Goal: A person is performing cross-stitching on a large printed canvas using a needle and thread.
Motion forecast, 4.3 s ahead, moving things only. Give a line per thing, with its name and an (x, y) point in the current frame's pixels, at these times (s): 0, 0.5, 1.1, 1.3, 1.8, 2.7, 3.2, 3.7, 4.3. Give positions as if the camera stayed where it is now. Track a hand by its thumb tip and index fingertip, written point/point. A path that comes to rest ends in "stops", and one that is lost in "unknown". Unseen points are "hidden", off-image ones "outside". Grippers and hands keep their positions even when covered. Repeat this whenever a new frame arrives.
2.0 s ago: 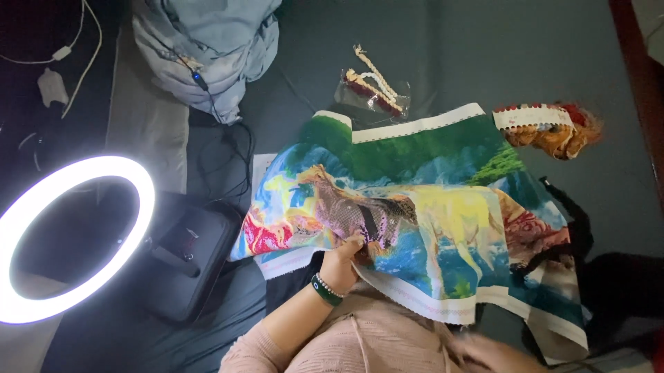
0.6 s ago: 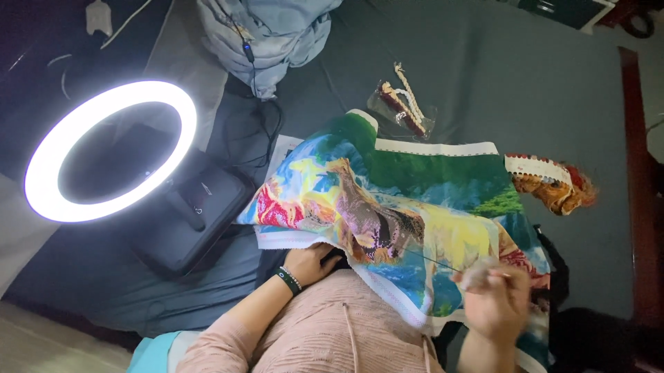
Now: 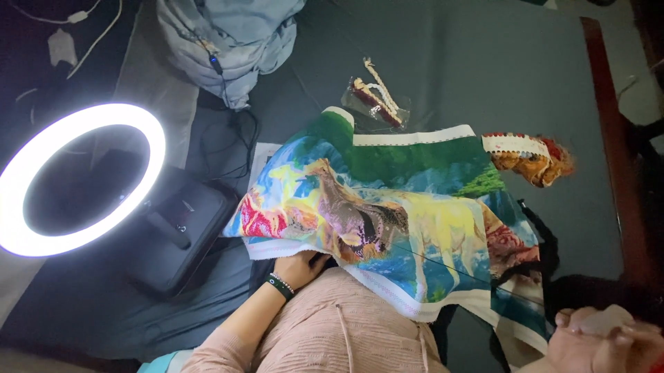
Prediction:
needle with dark thread: (560, 316) (541, 324) (570, 329) (594, 332) (410, 261) (374, 261) stops
left hand: (326, 257)/(324, 245) (345, 245)/(341, 222) (336, 266)/(354, 238) (334, 269)/(350, 238) (373, 261)/(368, 254) (372, 263)/(361, 247) (372, 261)/(361, 243) (376, 253)/(369, 248) (364, 262)/(362, 258)
right hand: (620, 336)/(622, 331) (597, 337)/(601, 332) (633, 348)/(644, 346) outside/(659, 351) (423, 259)/(418, 251) (384, 266)/(380, 264) (384, 260)/(383, 259) (382, 255)/(378, 257) (380, 255)/(376, 258)

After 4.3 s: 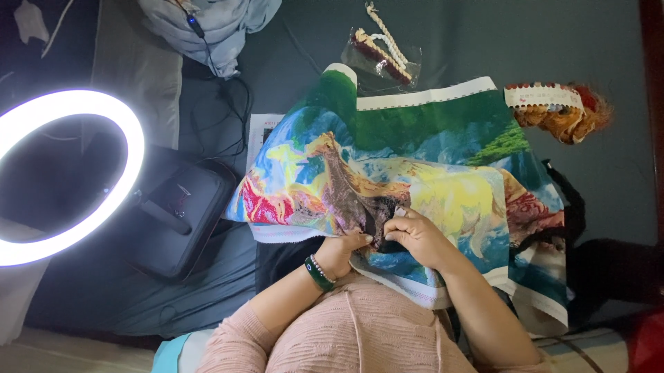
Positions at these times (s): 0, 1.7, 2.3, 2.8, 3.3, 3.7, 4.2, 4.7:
needle with dark thread: (381, 236) hidden (379, 237) (379, 237) (381, 235) (380, 235) (379, 235) (366, 233)
left hand: (372, 238)/(369, 233) (362, 248)/(374, 233) (373, 234)/(365, 231) (374, 232)/(364, 229) (376, 230)/(369, 225) (375, 231)/(372, 226) (376, 231)/(371, 229) (377, 238)/(376, 229)
right hand: (387, 233)/(383, 236) (595, 315)/(574, 290) (392, 244)/(387, 241) (391, 243)/(385, 241) (389, 234)/(386, 236) (388, 234)/(384, 236) (386, 233)/(383, 236) (385, 235)/(375, 235)

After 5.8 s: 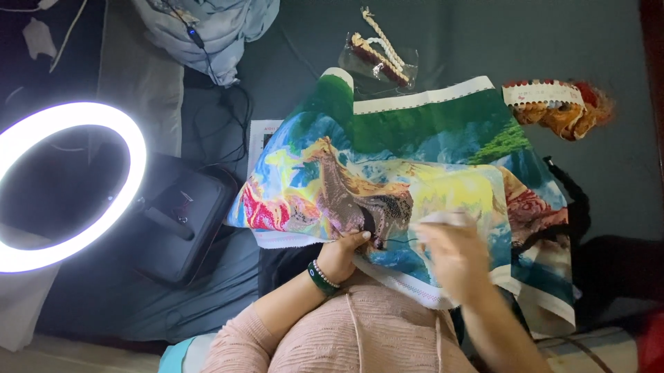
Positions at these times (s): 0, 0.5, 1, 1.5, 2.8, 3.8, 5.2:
needle with dark thread: (413, 233) (378, 238) (378, 237) (379, 235) (365, 237) (394, 229) (380, 234)
left hand: (366, 245)/(368, 228) (367, 236)/(361, 226) (369, 237)/(363, 222) (371, 237)/(362, 223) (373, 244)/(373, 231) (365, 240)/(361, 225) (371, 231)/(362, 218)
right hand: (423, 233)/(418, 225) (390, 240)/(385, 240) (388, 239)/(384, 239) (385, 233)/(382, 235) (382, 241)/(376, 241) (403, 230)/(398, 224) (387, 232)/(384, 234)

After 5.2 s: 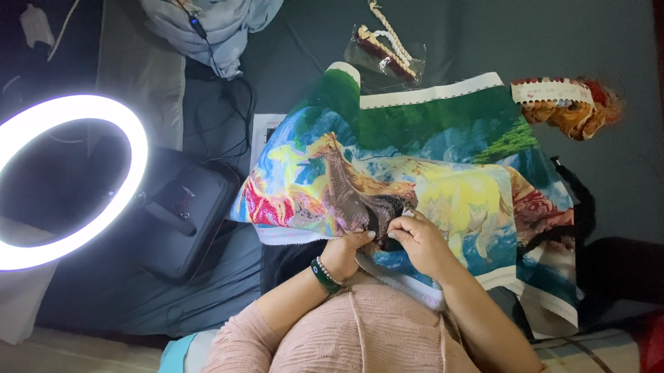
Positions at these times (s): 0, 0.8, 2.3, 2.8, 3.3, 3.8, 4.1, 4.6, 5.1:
needle with dark thread: (384, 233) (381, 235) (380, 233) (380, 233) (381, 232) (380, 232) (378, 227) (366, 231) (494, 238)
left hand: (375, 230)/(366, 216) (379, 239)/(372, 220) (373, 231)/(365, 220) (374, 232)/(364, 216) (372, 233)/(363, 218) (377, 237)/(369, 221) (383, 234)/(374, 219) (385, 235)/(376, 220) (359, 245)/(373, 235)
right hand: (392, 232)/(388, 234) (389, 235)/(386, 236) (389, 235)/(386, 234) (392, 235)/(386, 235) (387, 230)/(383, 232) (387, 230)/(383, 232) (395, 229)/(382, 224) (382, 233)/(372, 233) (588, 283)/(571, 270)

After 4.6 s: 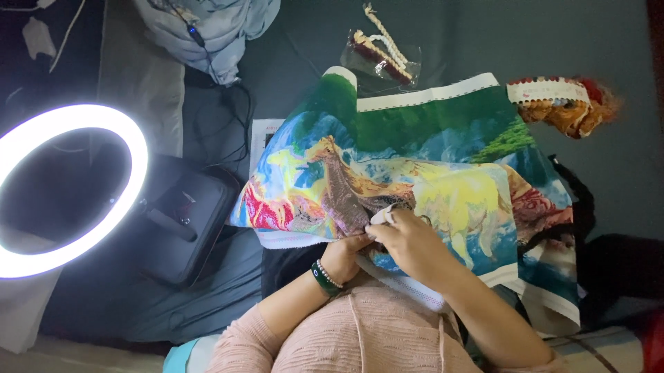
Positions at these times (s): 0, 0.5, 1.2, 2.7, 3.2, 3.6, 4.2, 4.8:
needle with dark thread: (366, 232) (492, 236) (381, 229) (380, 232) (366, 235) (524, 223) (381, 231) (380, 232)
left hand: (385, 236)/(377, 221) (360, 247)/(374, 237) (379, 231)/(371, 224) (373, 240)/(364, 227) (376, 238)/(370, 224) (355, 251)/(374, 235) (376, 235)/(364, 227) (372, 234)/(359, 223)
right hand: (382, 234)/(373, 235) (587, 279)/(570, 266) (392, 235)/(385, 231) (386, 231)/(381, 232) (375, 234)/(368, 237) (583, 286)/(594, 270) (392, 232)/(386, 229) (391, 232)/(385, 234)

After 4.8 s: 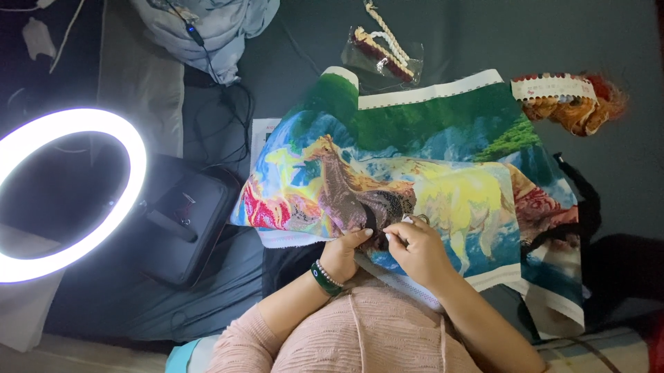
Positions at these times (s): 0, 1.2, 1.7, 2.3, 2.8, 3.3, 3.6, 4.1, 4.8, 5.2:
needle with dark thread: (381, 232) (379, 231) (374, 223) (464, 214) (468, 239) (380, 234) (379, 234) (379, 233) (376, 234) (361, 234)
left hand: (373, 234)/(361, 222) (370, 237)/(363, 232) (379, 235)/(373, 224) (367, 232)/(358, 237) (367, 235)/(370, 235) (375, 234)/(367, 220) (372, 241)/(361, 224) (371, 235)/(360, 228) (371, 237)/(367, 230) (378, 236)/(371, 223)
right hand: (392, 232)/(386, 235) (387, 230)/(382, 231) (387, 229)/(378, 225) (508, 266)/(517, 251) (491, 245)/(482, 236) (390, 236)/(387, 234) (389, 237)/(385, 236) (386, 234)/(383, 233) (385, 233)/(380, 229) (369, 232)/(363, 230)

